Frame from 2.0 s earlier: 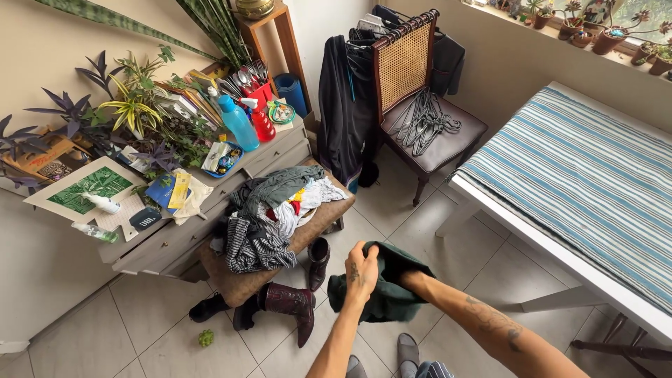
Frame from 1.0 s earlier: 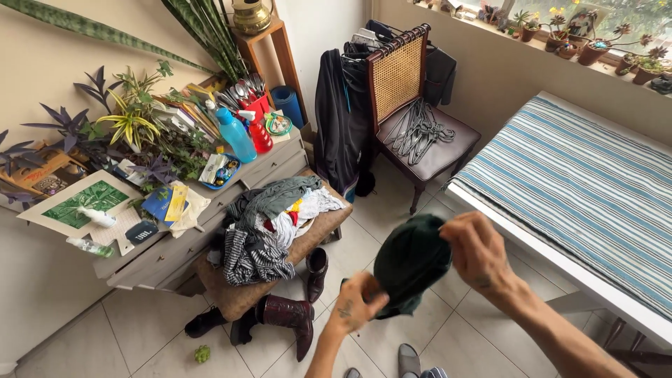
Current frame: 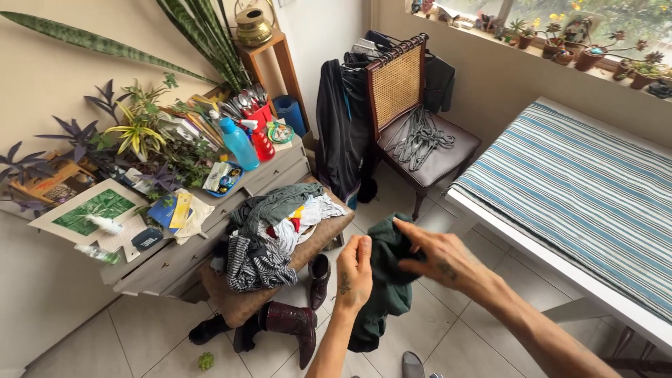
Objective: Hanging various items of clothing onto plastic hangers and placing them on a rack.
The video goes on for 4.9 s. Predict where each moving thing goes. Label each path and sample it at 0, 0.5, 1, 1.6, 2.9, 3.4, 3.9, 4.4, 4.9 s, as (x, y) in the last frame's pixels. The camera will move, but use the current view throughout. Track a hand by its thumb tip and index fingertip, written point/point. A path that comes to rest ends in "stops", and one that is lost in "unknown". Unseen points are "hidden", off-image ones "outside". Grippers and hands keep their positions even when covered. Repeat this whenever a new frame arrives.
dark green drawstring sweatpants: (386, 281) (380, 287) (374, 298) (383, 296) (390, 238) (393, 213) (357, 265) (374, 278) (370, 275)
left hand: (367, 237)/(369, 256) (373, 248)/(367, 257) (355, 243)/(363, 253) (379, 259)/(369, 249) (379, 271)/(354, 233) (332, 275)/(327, 268) (352, 225)/(355, 217) (352, 281)/(340, 264) (326, 248)/(323, 238)
right hand: (404, 264)/(399, 221) (391, 277)/(390, 239) (383, 281)/(381, 280) (396, 262)/(406, 254) (385, 251)/(380, 247) (454, 130)/(443, 129) (364, 314)/(372, 283) (388, 241)/(394, 249) (422, 314)/(417, 304)

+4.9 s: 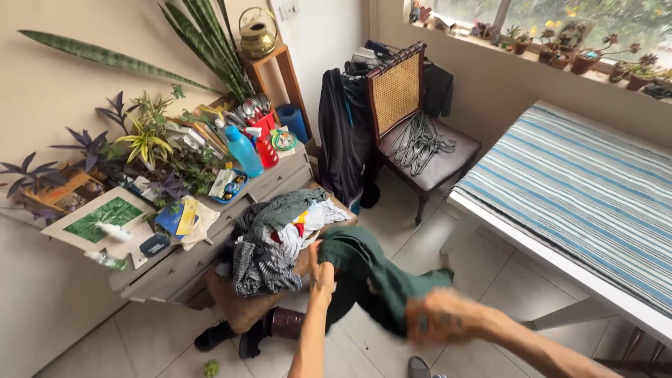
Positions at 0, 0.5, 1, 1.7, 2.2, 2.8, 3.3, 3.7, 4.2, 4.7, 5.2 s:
dark green drawstring sweatpants: (373, 278) (366, 273) (395, 319) (387, 316) (390, 288) (379, 322) (377, 322) (384, 334) (380, 322) (391, 309) (386, 309)
left hand: (329, 254)/(325, 244) (341, 257)/(348, 241) (381, 275)/(361, 260) (373, 270)/(368, 289) (346, 297)/(346, 263) (354, 290)/(357, 289) (361, 282)/(349, 283) (356, 287)/(340, 293) (356, 295)/(341, 298) (366, 275)/(367, 278) (363, 277)/(365, 286)
right hand: (425, 315)/(420, 305) (411, 261)/(399, 246) (400, 310)/(390, 300) (401, 303)/(404, 277) (414, 261)/(411, 250) (414, 322)/(417, 320) (388, 325)/(386, 322) (391, 327)/(388, 326) (411, 285)/(405, 277) (426, 328)/(426, 324) (403, 278)/(405, 284)

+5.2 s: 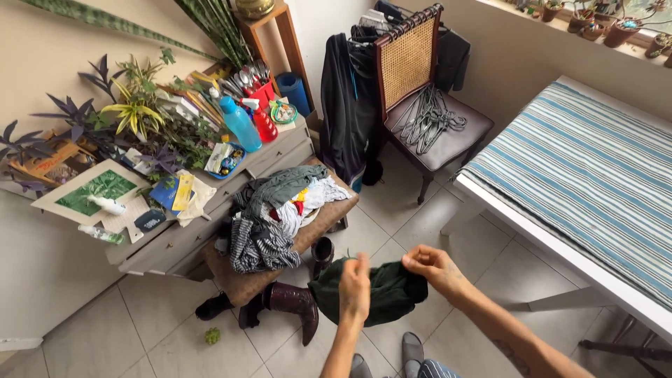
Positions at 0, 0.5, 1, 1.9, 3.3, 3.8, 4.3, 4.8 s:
dark green drawstring sweatpants: (384, 292) (379, 309) (385, 302) (388, 302) (387, 306) (383, 278) (385, 296) (397, 299)
left hand: (362, 259)/(363, 268) (379, 276)/(375, 286) (350, 268)/(357, 278) (370, 260)/(367, 279) (396, 269)/(389, 273) (365, 254)/(378, 255) (363, 254)/(365, 258) (395, 271)/(388, 276)
right hand: (403, 262)/(406, 268) (385, 284)/(390, 268) (414, 297)/(400, 274) (396, 296)/(396, 297) (414, 306)/(400, 299) (389, 295)/(402, 263) (403, 282)/(411, 276) (428, 257)/(428, 249)

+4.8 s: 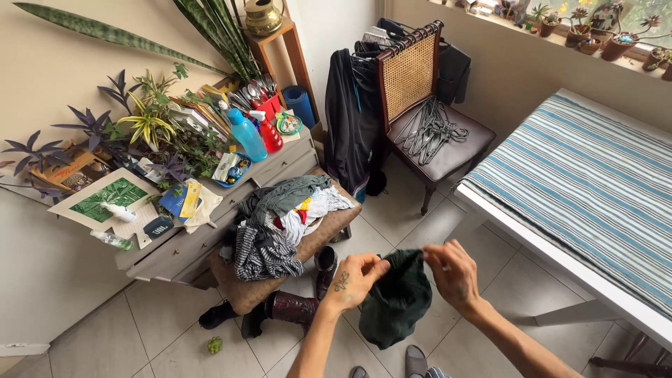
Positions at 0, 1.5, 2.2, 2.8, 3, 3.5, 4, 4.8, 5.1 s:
dark green drawstring sweatpants: (395, 298) (389, 220) (384, 266) (360, 239) (375, 215) (382, 293) (381, 249) (367, 242) (385, 217)
left hand: (393, 270)/(387, 277) (379, 190)/(369, 171) (344, 247)/(344, 243) (320, 231)/(318, 214) (304, 231)/(304, 222) (343, 317)/(342, 305) (322, 219)/(328, 213) (376, 183)/(378, 165) (364, 211)/(347, 187)
right hand: (425, 257)/(425, 249) (387, 283)/(390, 280) (373, 267)/(376, 238) (393, 180)/(401, 180) (428, 153)/(432, 145) (455, 282)/(457, 279) (482, 196)/(467, 195) (380, 206)/(377, 169) (378, 152)/(379, 148)

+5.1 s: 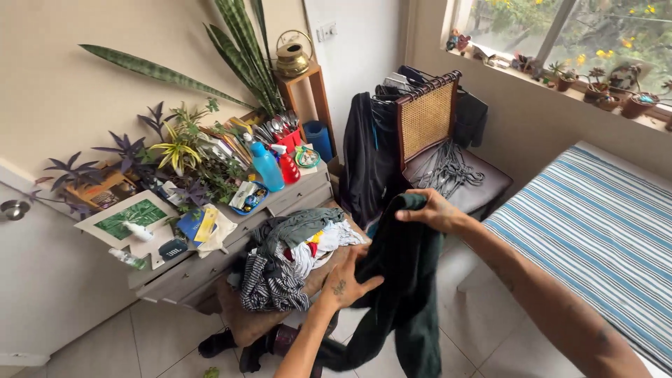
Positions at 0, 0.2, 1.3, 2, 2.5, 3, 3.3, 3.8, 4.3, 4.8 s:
dark green drawstring sweatpants: (401, 283) (410, 259) (409, 214) (403, 196) (395, 187) (387, 178) (385, 143) (378, 138) (377, 149) (378, 164)
black plastic hanger: hidden hidden hidden hidden hidden (444, 147) (437, 113) (397, 108) (372, 108) (366, 143)
left hand: (379, 274)/(363, 247) (350, 268)/(346, 249) (358, 200)/(354, 193) (412, 169)/(413, 165) unknown
right hand: (398, 217)/(398, 211) (413, 204)/(413, 189) (465, 173)/(486, 166) (446, 207)/(452, 204) (448, 182)/(448, 180) (447, 136)/(450, 134) (452, 96)/(468, 95) (390, 97)/(402, 101) (378, 119)/(385, 106) (408, 122)/(403, 120)

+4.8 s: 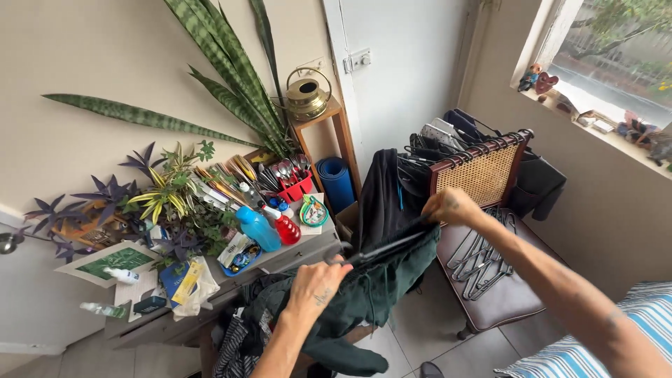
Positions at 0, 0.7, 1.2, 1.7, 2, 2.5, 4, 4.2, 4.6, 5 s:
dark green drawstring sweatpants: (373, 294) (356, 286) (378, 279) (383, 280) (367, 267) (362, 287) (382, 298) (378, 303) (385, 286) (378, 288)
black plastic hanger: (362, 255) (357, 232) (369, 216) (360, 226) (345, 219) (362, 236) (357, 247) (348, 244) (387, 246) (365, 245)
left hand: (352, 269)/(339, 268) (303, 242)/(291, 247) (325, 258)/(309, 245) (356, 253)/(339, 219) (335, 243)/(344, 233) (372, 271)/(379, 239) (374, 283)/(365, 264) (361, 272)/(356, 257) (401, 283)/(391, 277) (346, 249)/(351, 276)
right hand: (432, 219)/(425, 213) (392, 230)/(401, 222) (401, 217)/(412, 214) (395, 231)/(405, 227) (402, 220)/(410, 218) (372, 275)/(368, 273) (467, 229)/(486, 242) (463, 232)/(484, 249) (378, 268)/(394, 288) (467, 279)/(462, 296)

